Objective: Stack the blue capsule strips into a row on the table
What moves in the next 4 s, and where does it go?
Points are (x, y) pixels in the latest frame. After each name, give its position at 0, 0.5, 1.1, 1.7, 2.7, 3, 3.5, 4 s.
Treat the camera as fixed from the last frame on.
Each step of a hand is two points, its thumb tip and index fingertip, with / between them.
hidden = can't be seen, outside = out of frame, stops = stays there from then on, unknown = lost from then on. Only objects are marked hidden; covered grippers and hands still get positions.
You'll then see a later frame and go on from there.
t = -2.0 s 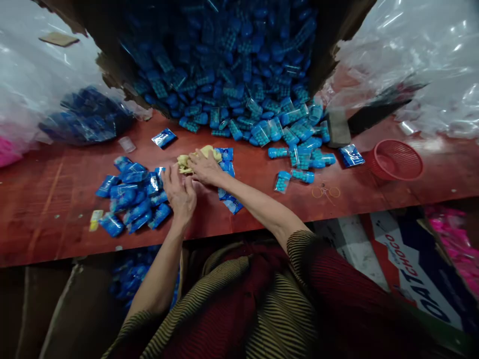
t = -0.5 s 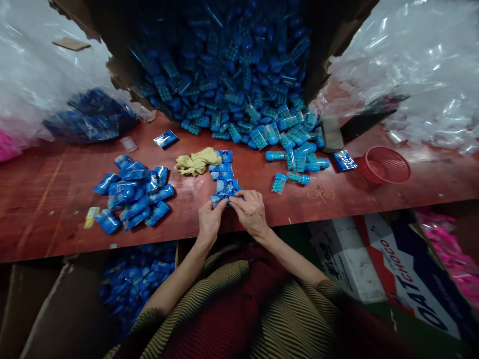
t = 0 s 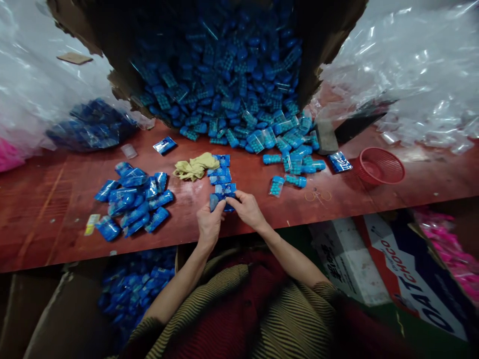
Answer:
blue capsule bottle: (276, 185) (276, 185) (276, 185) (264, 182) (245, 198) (244, 197) (241, 201) (235, 206)
blue label sleeve: (220, 202) (226, 200) (229, 201) (232, 202) (225, 204) stops
left hand: (224, 201)/(223, 209) (234, 197)/(231, 198) (234, 197)/(234, 202) (224, 197)/(224, 208) (220, 198)/(219, 207) (222, 199)/(220, 207) (223, 197)/(222, 200) (226, 198)/(226, 201)
right hand: (226, 197)/(230, 206) (234, 195)/(238, 204) (236, 194)/(240, 205) (263, 187)/(267, 178) (251, 191)/(248, 186) (251, 191)/(250, 187) (244, 206)/(246, 198) (238, 213)/(237, 209)

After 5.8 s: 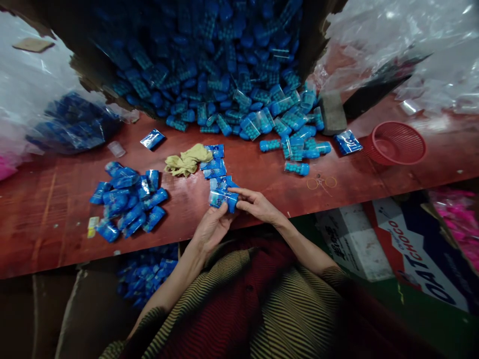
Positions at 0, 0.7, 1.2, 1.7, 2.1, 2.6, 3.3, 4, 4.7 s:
blue capsule bottle: (225, 200) (171, 179) stops
blue capsule bottle: (297, 168) (297, 168) (297, 168) (297, 168) (297, 168) (267, 173) (242, 195) (243, 198) (231, 202)
blue label sleeve: (222, 199) (171, 179) stops
blue label sleeve: hidden (224, 197) (223, 193) (223, 189) (223, 184) (229, 194) (225, 197) stops
left hand: (230, 201)/(233, 198) (214, 199)/(210, 198) (223, 195)/(220, 195) (224, 192)/(222, 195) (227, 193)/(225, 193) (220, 192)/(222, 199) (217, 191)/(221, 201) (218, 196)/(222, 197) (225, 199)/(227, 196)
right hand: (234, 203)/(225, 190) (229, 194)/(228, 192) (225, 192)/(223, 184) (224, 190)/(226, 196) (225, 186)/(228, 197) (267, 176)/(268, 170) (246, 198)/(239, 193) (241, 203)/(236, 194) (236, 208)/(229, 185)

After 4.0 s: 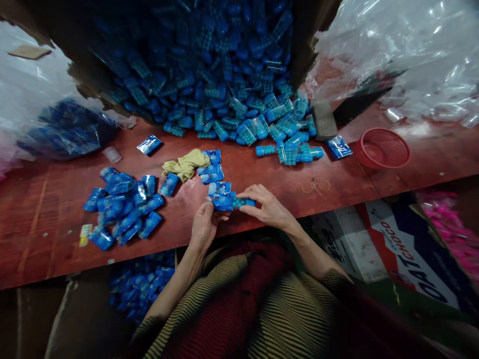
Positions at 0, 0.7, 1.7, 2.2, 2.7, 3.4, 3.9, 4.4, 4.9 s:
blue capsule bottle: (241, 202) (230, 206) (228, 211) (225, 209) (223, 207) (222, 207) (219, 209) (115, 204) (110, 202)
blue label sleeve: (223, 202) (223, 204) (223, 208) (220, 206) (218, 204) (218, 205) (216, 205) (113, 204) (110, 202)
left hand: (216, 200)/(220, 202) (224, 204)/(225, 201) (231, 213)/(236, 207) (228, 207)/(233, 204) (229, 207)/(232, 200) (227, 207)/(231, 198) (224, 208)/(229, 204) (95, 207)/(108, 202) (206, 204)/(204, 197)
right hand: (239, 207)/(234, 198) (234, 212)/(227, 189) (236, 222)/(222, 195) (234, 221)/(223, 188) (233, 220)/(221, 185) (229, 218)/(221, 191) (225, 225)/(220, 193) (231, 202)/(228, 192) (226, 199)/(228, 195)

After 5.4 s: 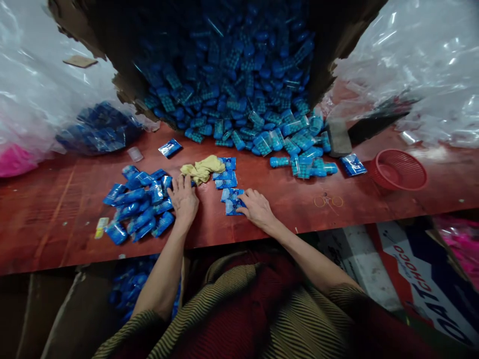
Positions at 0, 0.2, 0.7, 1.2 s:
left hand: (194, 187)/(188, 175) (202, 191)/(194, 179) (220, 196)/(219, 184) (215, 165)/(210, 154)
right hand: (236, 208)/(238, 201) (237, 206)/(238, 203) (235, 201)/(232, 196) (221, 179)/(217, 161)

